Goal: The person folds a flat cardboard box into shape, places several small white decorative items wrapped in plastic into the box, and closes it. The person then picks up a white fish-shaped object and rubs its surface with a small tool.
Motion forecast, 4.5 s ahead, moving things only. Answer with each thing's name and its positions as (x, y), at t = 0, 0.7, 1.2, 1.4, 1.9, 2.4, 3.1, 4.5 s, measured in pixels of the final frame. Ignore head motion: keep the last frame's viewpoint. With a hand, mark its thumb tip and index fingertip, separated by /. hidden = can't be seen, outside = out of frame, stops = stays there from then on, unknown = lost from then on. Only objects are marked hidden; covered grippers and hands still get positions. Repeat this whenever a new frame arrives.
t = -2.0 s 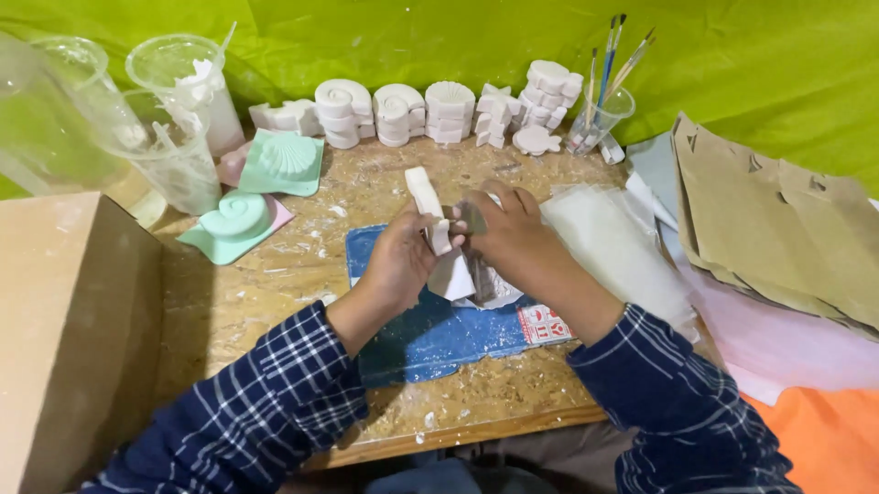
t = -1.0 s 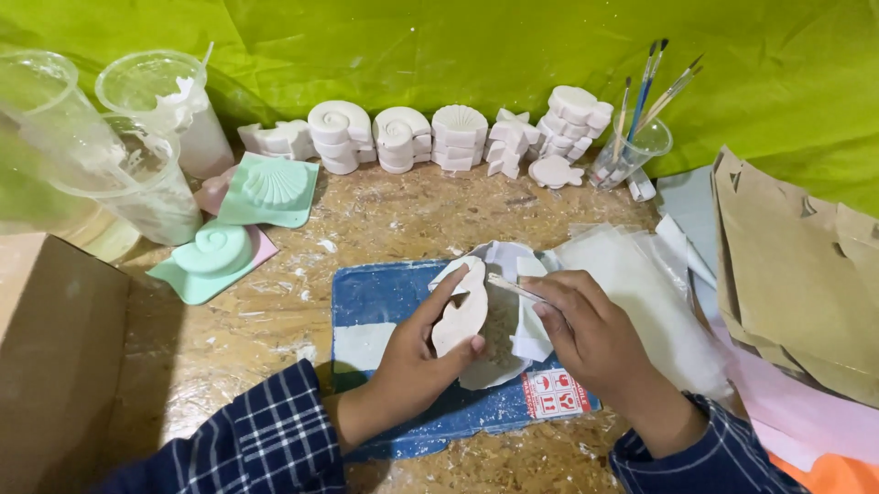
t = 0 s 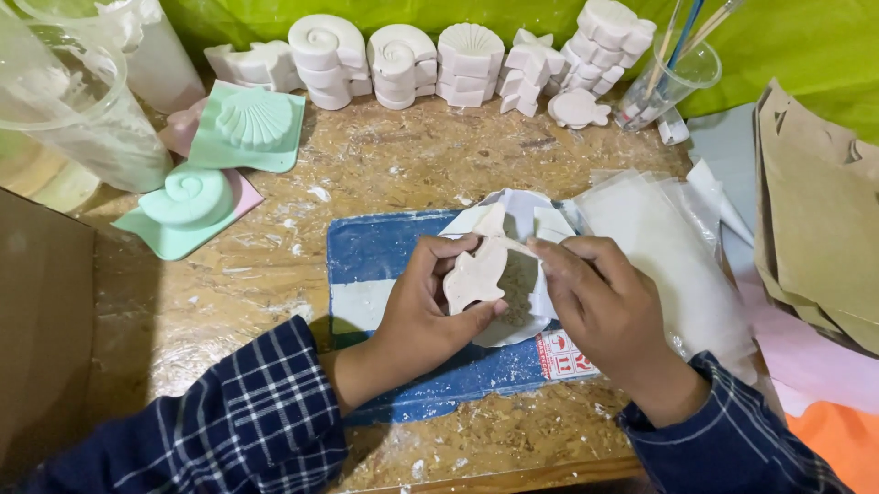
small thin scraping tool: (515, 247) (495, 271) (512, 254) (520, 240) (512, 256) (495, 265) (523, 241) (526, 244)
left hand: (495, 303)/(470, 243) (498, 295)/(472, 225) (497, 304)/(474, 234) (499, 297)/(473, 230) stops

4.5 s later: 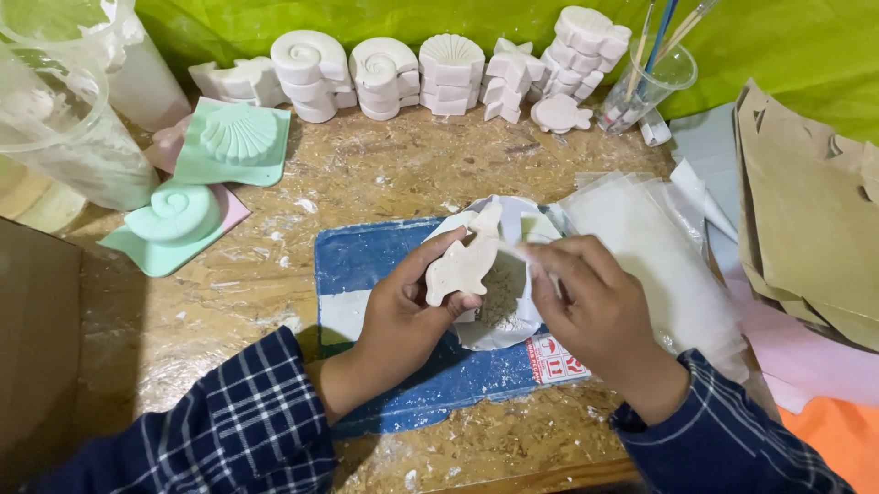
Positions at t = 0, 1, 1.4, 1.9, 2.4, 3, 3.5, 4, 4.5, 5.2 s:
small thin scraping tool: (510, 250) (524, 231) (502, 258) (515, 249) (511, 254) (515, 251) (508, 260) (494, 274) (504, 262) (517, 255)
right hand: (541, 265)/(527, 247) (548, 258)/(537, 238) (536, 272)/(522, 251) (535, 271)/(525, 257) (529, 277)/(523, 268) (535, 277)/(525, 272) (533, 281)/(524, 273) (531, 285)/(523, 280) (534, 279)/(528, 275) (541, 275)/(533, 267)

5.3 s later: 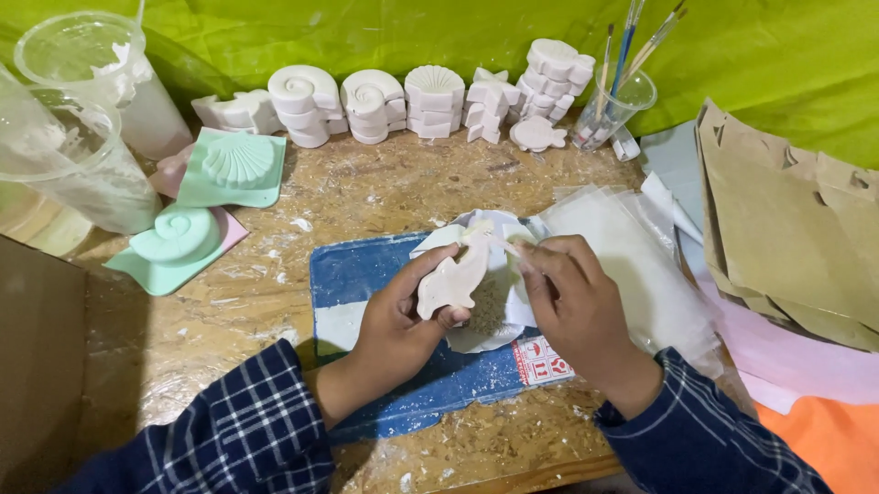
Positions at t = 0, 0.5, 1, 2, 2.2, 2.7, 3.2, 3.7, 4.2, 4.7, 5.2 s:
small thin scraping tool: (507, 247) (487, 272) (498, 259) (496, 252) (508, 242) (506, 247) (501, 250) (502, 246) (506, 246) stops
left hand: (463, 308)/(450, 246) (464, 306)/(447, 245) (467, 313)/(450, 255) (467, 314)/(452, 254) (462, 309)/(448, 250) (459, 308)/(448, 248) (462, 311)/(451, 249) (462, 313)/(451, 250) (467, 317)/(455, 254) (467, 318)/(457, 260) (465, 312)/(463, 265)
right hand: (526, 268)/(521, 262) (513, 285)/(508, 282) (520, 272)/(516, 269) (519, 273)/(514, 264) (525, 263)/(518, 257) (518, 266)/(514, 261) (521, 272)/(517, 263) (521, 270)/(514, 265) (522, 270)/(517, 262) (525, 267)/(519, 257) (529, 271)/(524, 263)

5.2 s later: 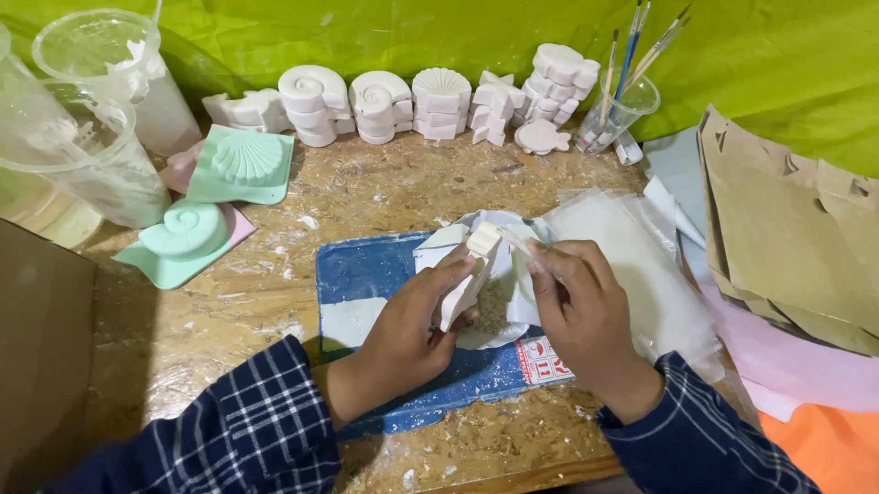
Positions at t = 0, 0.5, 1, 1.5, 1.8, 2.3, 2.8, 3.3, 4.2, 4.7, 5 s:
small thin scraping tool: (518, 243) (519, 246) (516, 248) (512, 250) (515, 248) (512, 250) (523, 245) (517, 245) (501, 267) (489, 269) (482, 282)
left hand: (470, 309)/(469, 262) (466, 309)/(473, 265) (463, 303)/(475, 264) (450, 303)/(477, 263) (441, 301)/(477, 261) (439, 300)/(475, 258) (461, 308)/(476, 263) (459, 305)/(453, 245) (456, 289)/(474, 263) (467, 296)/(466, 250) (469, 296)/(468, 241)
right hand: (533, 269)/(529, 261) (532, 271)/(527, 263) (533, 273)/(528, 266) (530, 271)/(526, 267) (534, 269)/(528, 264) (532, 270)/(529, 265) (538, 269)/(536, 268) (532, 269)/(527, 265) (524, 290)/(519, 272) (514, 298)/(507, 267) (503, 310)/(497, 278)

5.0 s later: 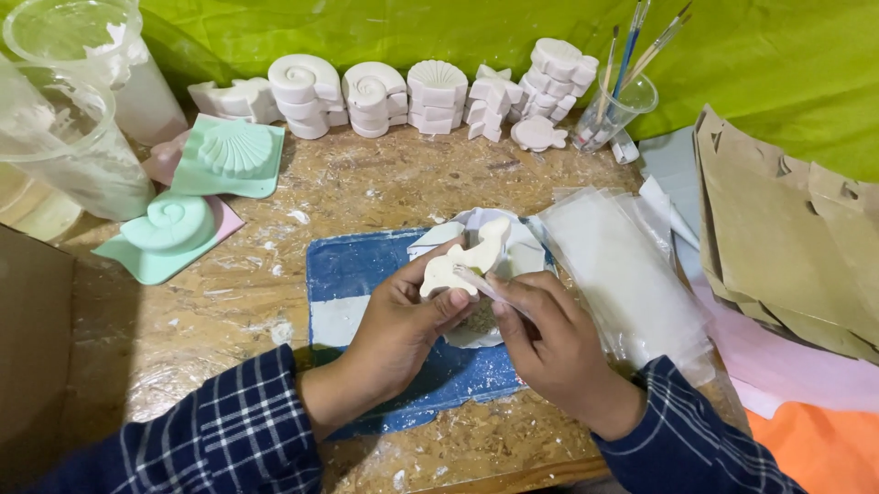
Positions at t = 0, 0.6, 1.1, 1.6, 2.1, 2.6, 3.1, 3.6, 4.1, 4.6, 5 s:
white dolphin-shaped plaster figure: (464, 263) (460, 264) (458, 263) (463, 269) (470, 275) (468, 276) (473, 280) (478, 287) (484, 286) (485, 272) (452, 276)
small thin scraping tool: (478, 283) (500, 253) (475, 281) (464, 281) (472, 276) (468, 283) (464, 304) (456, 328) (552, 273) (536, 305) (520, 250)
left hand: (465, 297)/(463, 239) (469, 299)/(458, 243) (470, 300)/(449, 237) (479, 305)/(457, 240) (484, 309)/(466, 244) (483, 309)/(465, 246) (487, 314)/(472, 248) (485, 316)/(471, 254) (484, 325)/(476, 259) (479, 297)/(463, 223) (419, 259)/(461, 231)
right hand: (499, 311)/(493, 279) (517, 286)/(511, 256) (509, 292)/(492, 283) (509, 294)/(494, 290) (513, 295)/(498, 288) (507, 300)/(494, 295) (511, 309)/(489, 302) (508, 321)/(485, 314) (531, 285)/(537, 246) (496, 307)/(513, 272) (547, 274)/(527, 234)

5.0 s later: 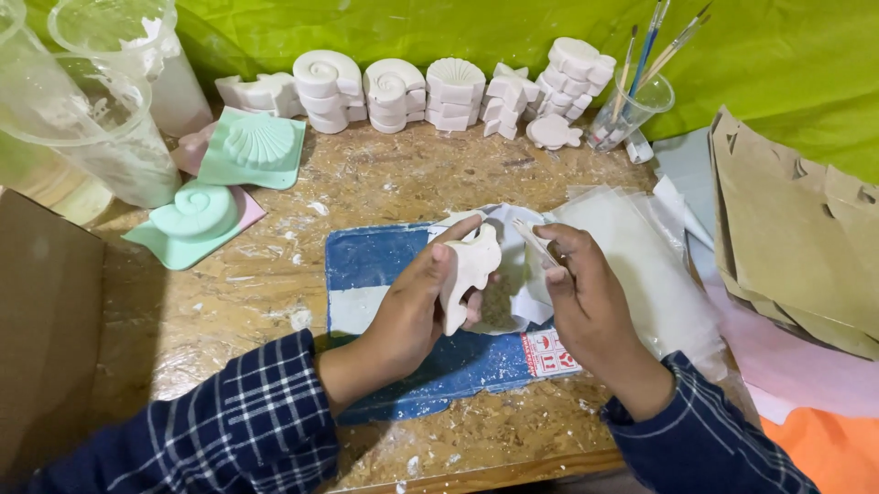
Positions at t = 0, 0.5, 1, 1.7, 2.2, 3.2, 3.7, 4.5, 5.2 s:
white dolphin-shaped plaster figure: (468, 269) (472, 268) (465, 267) (467, 267) (468, 264) (468, 262) (472, 259) (476, 257) (487, 263)
small thin scraping tool: (536, 244) (503, 256) (502, 261) (511, 253) (516, 250) (498, 257) (496, 267) (488, 273) (510, 255)
left hand: (437, 250)/(477, 226) (482, 276)/(488, 242) (478, 274)/(482, 237) (477, 272)/(480, 232) (479, 272)/(479, 225) (476, 291)/(465, 224) (481, 291)/(472, 216) (490, 293)/(475, 205) (479, 266)/(484, 212)
right hand: (562, 268)/(543, 230) (539, 275)/(525, 256) (536, 277)/(525, 257) (544, 275)/(532, 254) (547, 273)/(536, 251) (533, 282)/(521, 257) (523, 296)/(511, 268) (531, 289)/(510, 267) (544, 273)/(528, 255)

